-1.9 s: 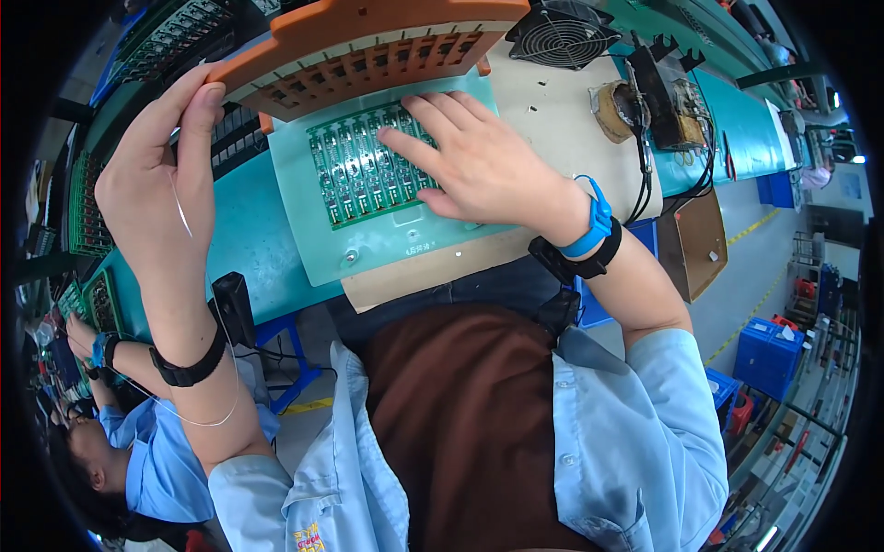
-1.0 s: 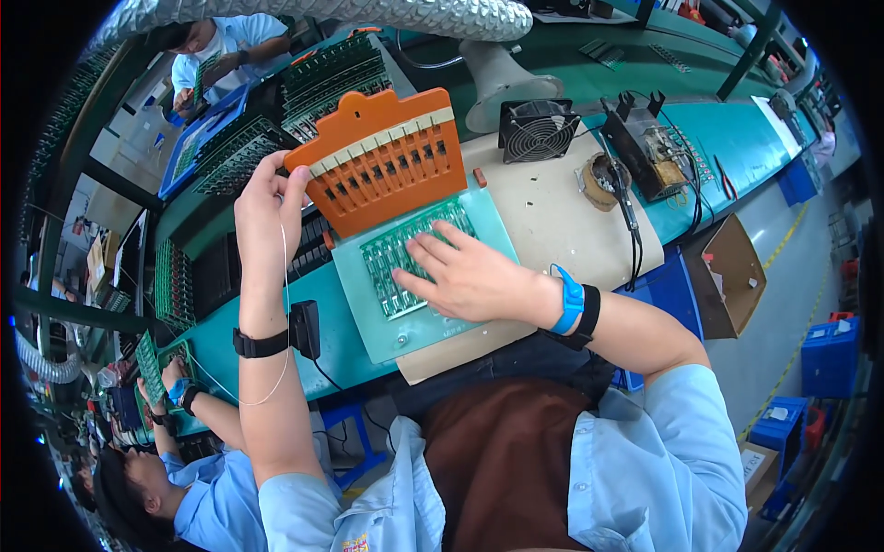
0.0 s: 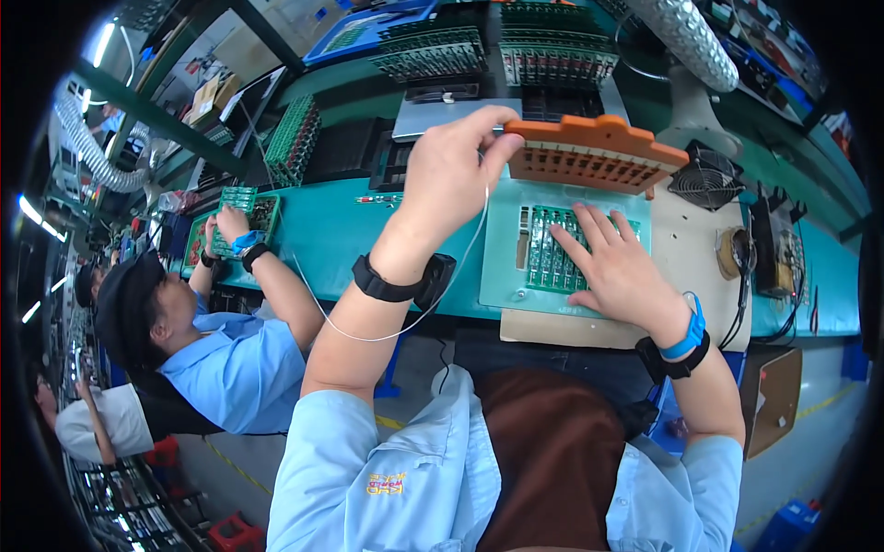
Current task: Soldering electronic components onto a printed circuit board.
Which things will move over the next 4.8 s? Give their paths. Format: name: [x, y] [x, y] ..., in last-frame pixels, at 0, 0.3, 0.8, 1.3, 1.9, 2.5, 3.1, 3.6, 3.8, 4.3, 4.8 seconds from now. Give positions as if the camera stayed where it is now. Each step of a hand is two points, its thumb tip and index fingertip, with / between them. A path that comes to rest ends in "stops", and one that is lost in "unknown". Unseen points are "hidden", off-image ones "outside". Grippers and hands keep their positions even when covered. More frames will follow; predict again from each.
orange hinged fixture lid: [591, 155] [599, 168] [583, 197] [571, 242] stops
green circuit board panel: [580, 251] [590, 240] [609, 308] [633, 380] [637, 363] [610, 355] [644, 359] [648, 343] [647, 338] [567, 166] [570, 75]
thin silver solder wire: [401, 331] [395, 344] [416, 358] [430, 374] [423, 368] [428, 367] [424, 365] [511, 435] [496, 431] [378, 271] [401, 219]
left hand: [515, 140]/[511, 121] [520, 152]/[519, 134] [502, 199]/[517, 178] [490, 276]/[519, 261] [482, 272]/[509, 256] [484, 267]/[512, 248] [489, 281]/[509, 257] [592, 389]/[622, 336] [578, 364]/[606, 331] [469, 115]/[488, 103] [505, 56]/[510, 45]
right hand: [578, 297]/[560, 228] [592, 282]/[577, 228] [637, 325]/[626, 305] [671, 376]/[669, 370] [641, 349]/[632, 334] [605, 307]/[621, 311] [662, 306]/[665, 312] [704, 242]/[658, 262] [713, 244]/[673, 255] [680, 266]/[652, 263] [694, 283]/[674, 282]

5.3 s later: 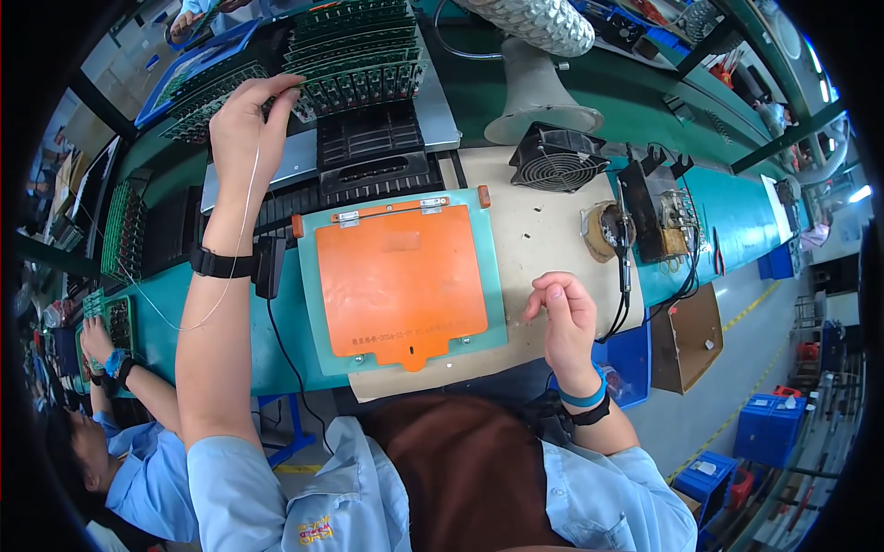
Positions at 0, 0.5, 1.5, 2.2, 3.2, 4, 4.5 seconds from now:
green circuit board panel: hidden hidden [110, 240] [96, 227] [194, 254] [410, 304] [496, 264]
thin silver solder wire: [218, 304] [229, 368] [127, 363] [128, 352] [261, 524] [324, 496] [282, 467]
left hand: [292, 89]/[297, 76] [262, 130]/[259, 116] [102, 245]/[101, 245] [81, 228]/[81, 225] [150, 328]/[140, 334] [362, 354]/[371, 357] [321, 349]/[344, 337]
right hand: [552, 285]/[535, 285] [534, 286]/[530, 268] [532, 284]/[528, 267] [529, 286]/[525, 271] [516, 305]/[508, 292] [496, 331]/[473, 353] [573, 311]/[550, 322]

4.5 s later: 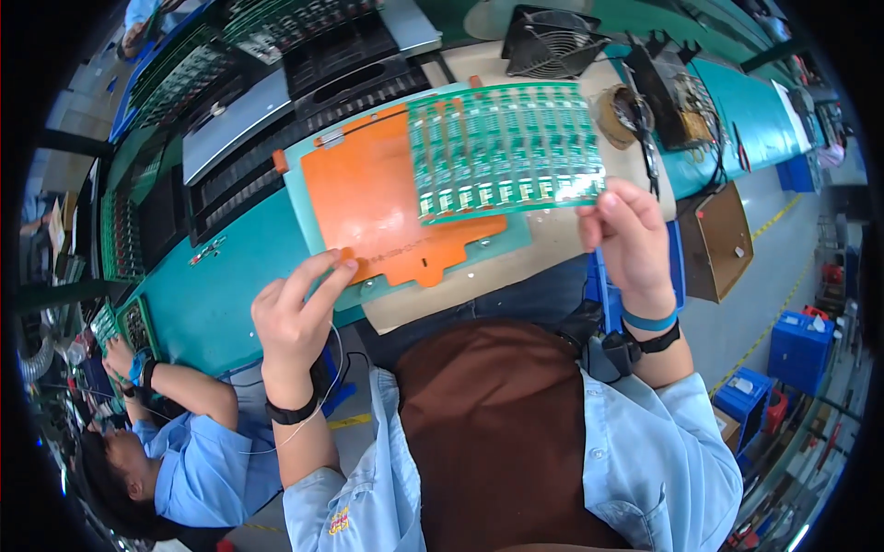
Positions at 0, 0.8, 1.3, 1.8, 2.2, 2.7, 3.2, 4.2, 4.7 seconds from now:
orange hinged fixture lid: [394, 193] [404, 182] [352, 58] [356, 52] [357, 55] [354, 78] stops
green circuit board panel: [506, 152] [624, 106] [631, 112] [603, 111] [576, 124] [494, 143] [401, 186] [407, 188] [411, 193]
thin silver solder wire: [304, 421] [309, 410] [210, 320] [218, 277] [221, 286] [289, 423] [352, 418] stops
left hand: [329, 281]/[349, 262] [298, 261]/[309, 237] [232, 62]/[238, 38] [258, 60]/[252, 26] [267, 65]/[251, 30] [319, 219]/[300, 165] [333, 264]/[316, 221] [341, 257]/[322, 210] [351, 255]/[334, 210]
right hand: [602, 195]/[578, 210] [710, 182]/[682, 183] [716, 193]/[692, 195] [693, 184]/[668, 194] [675, 188]/[645, 197] [607, 185]/[582, 202] [506, 216]/[490, 237] [503, 215]/[496, 210] [500, 217]/[494, 214]

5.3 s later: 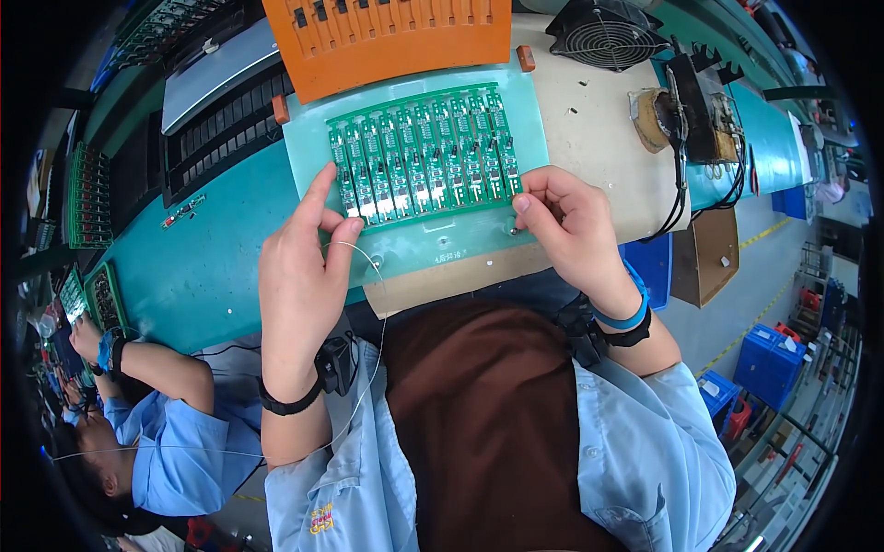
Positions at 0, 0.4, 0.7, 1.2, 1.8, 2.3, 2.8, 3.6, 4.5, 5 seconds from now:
thin silver solder wire: [345, 425] [341, 420] [346, 424] [353, 407] [348, 420] [346, 414] [331, 419] [337, 410] [331, 417] [338, 411]
left hand: [353, 223]/[333, 170] [362, 230]/[333, 170] [364, 234]/[334, 171] [361, 235]/[333, 167] [355, 234]/[327, 167] [350, 234]/[328, 169] [334, 232]/[322, 184] [334, 235]/[329, 199] [328, 235]/[329, 199] unknown
right hand: [517, 200]/[515, 195] [517, 199]/[516, 196] [517, 198]/[517, 196] [508, 200]/[521, 196] [510, 191]/[523, 187] [506, 146]/[511, 143] [513, 142]/[513, 137] [486, 152]/[484, 147] [471, 151]/[466, 146] [467, 151]/[463, 144]

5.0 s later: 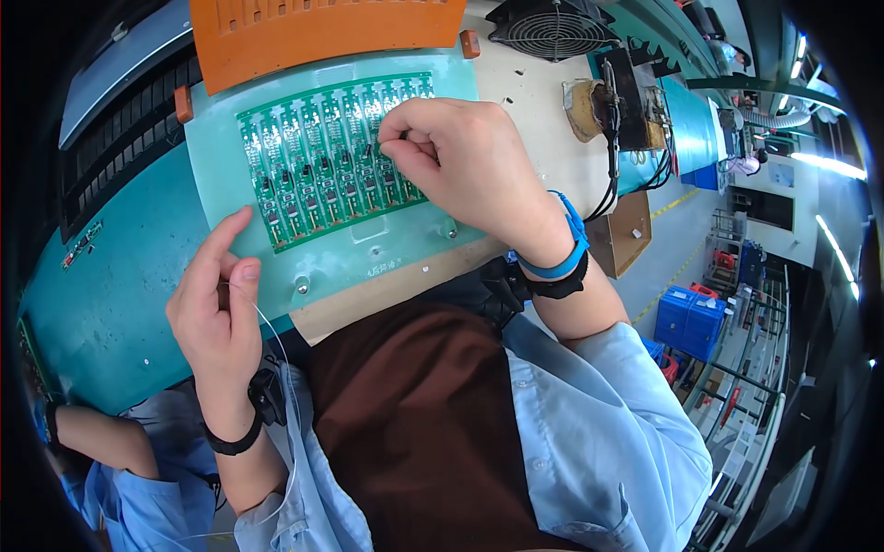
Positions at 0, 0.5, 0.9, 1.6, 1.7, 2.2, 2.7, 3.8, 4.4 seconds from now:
thin silver solder wire: [295, 461] [300, 453] [302, 450] [304, 442] [305, 438] [311, 439] [306, 443] [292, 465] [122, 357]
right hand: [397, 145]/[394, 137] [379, 147]/[372, 141] [372, 150]/[367, 144] [342, 155]/[338, 150] [341, 155]/[337, 150] [319, 159]/[318, 158] [297, 166]/[298, 162] [330, 174]/[330, 166] [475, 166]/[477, 142]

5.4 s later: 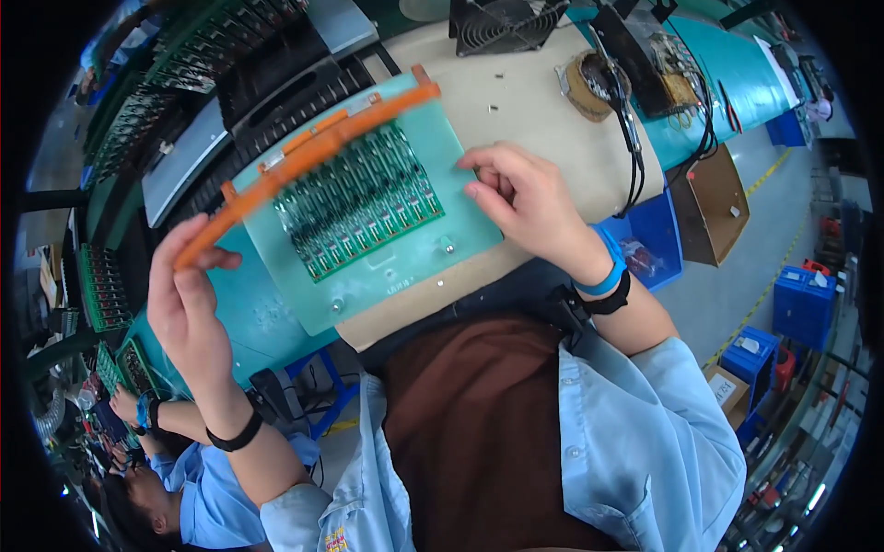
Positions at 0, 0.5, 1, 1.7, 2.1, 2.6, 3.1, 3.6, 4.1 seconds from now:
orange hinged fixture lid: [315, 155] [356, 208] [355, 206] [357, 208] [355, 204] [353, 203] [337, 220] stops
thin silver solder wire: [254, 378] [277, 388] [276, 385] [282, 383] [283, 383] [279, 388] [300, 409] [285, 409] [300, 400]
left hand: [182, 259]/[193, 216] [289, 306]/[278, 265] [291, 304]/[279, 264] [293, 303]/[284, 265] [298, 304]/[290, 261] [316, 299]/[302, 257] [333, 294]/[313, 255] [322, 292]/[307, 260] [323, 295]/[313, 273]
right hand: [476, 186]/[467, 165] [471, 199]/[461, 206] [481, 235]/[455, 233] [463, 239]/[438, 236] [468, 225]/[461, 195] [459, 222]/[457, 189] [455, 229]/[434, 213] [400, 278]/[371, 255] [349, 287]/[323, 280]

